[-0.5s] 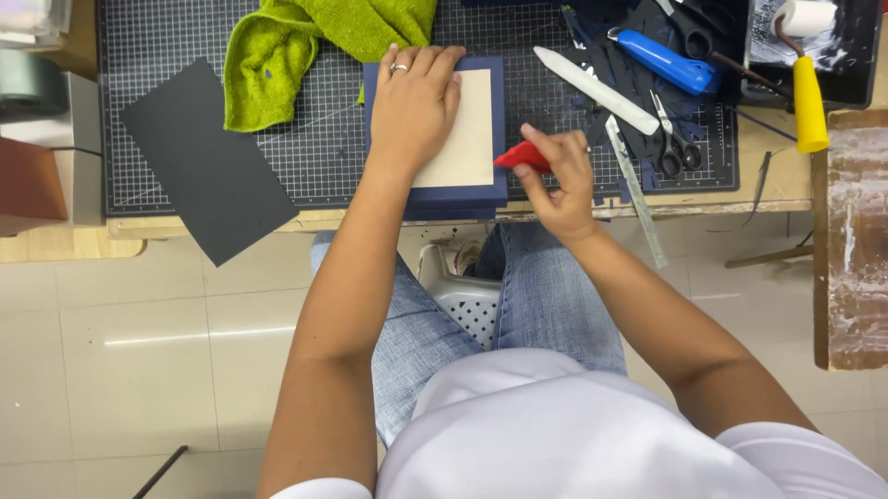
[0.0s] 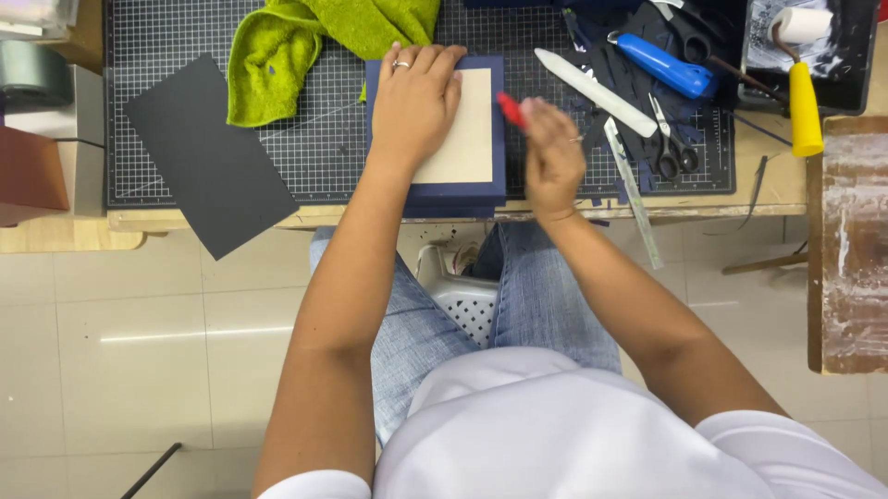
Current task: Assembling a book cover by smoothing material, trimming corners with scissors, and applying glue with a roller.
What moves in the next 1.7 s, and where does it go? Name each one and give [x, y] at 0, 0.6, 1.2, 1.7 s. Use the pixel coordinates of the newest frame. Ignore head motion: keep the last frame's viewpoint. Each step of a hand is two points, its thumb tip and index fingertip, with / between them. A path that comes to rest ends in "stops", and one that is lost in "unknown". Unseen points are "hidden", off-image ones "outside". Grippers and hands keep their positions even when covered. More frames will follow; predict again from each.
red plastic squeegee: [513, 112] [498, 51] [493, 241] [583, 139]
navy book cover with cream panel: [437, 132] [437, 132] [439, 134] [460, 138]
right hand: [534, 123]/[531, 102] [526, 72]/[511, 43] [544, 225]/[515, 219] [577, 138]/[592, 120]

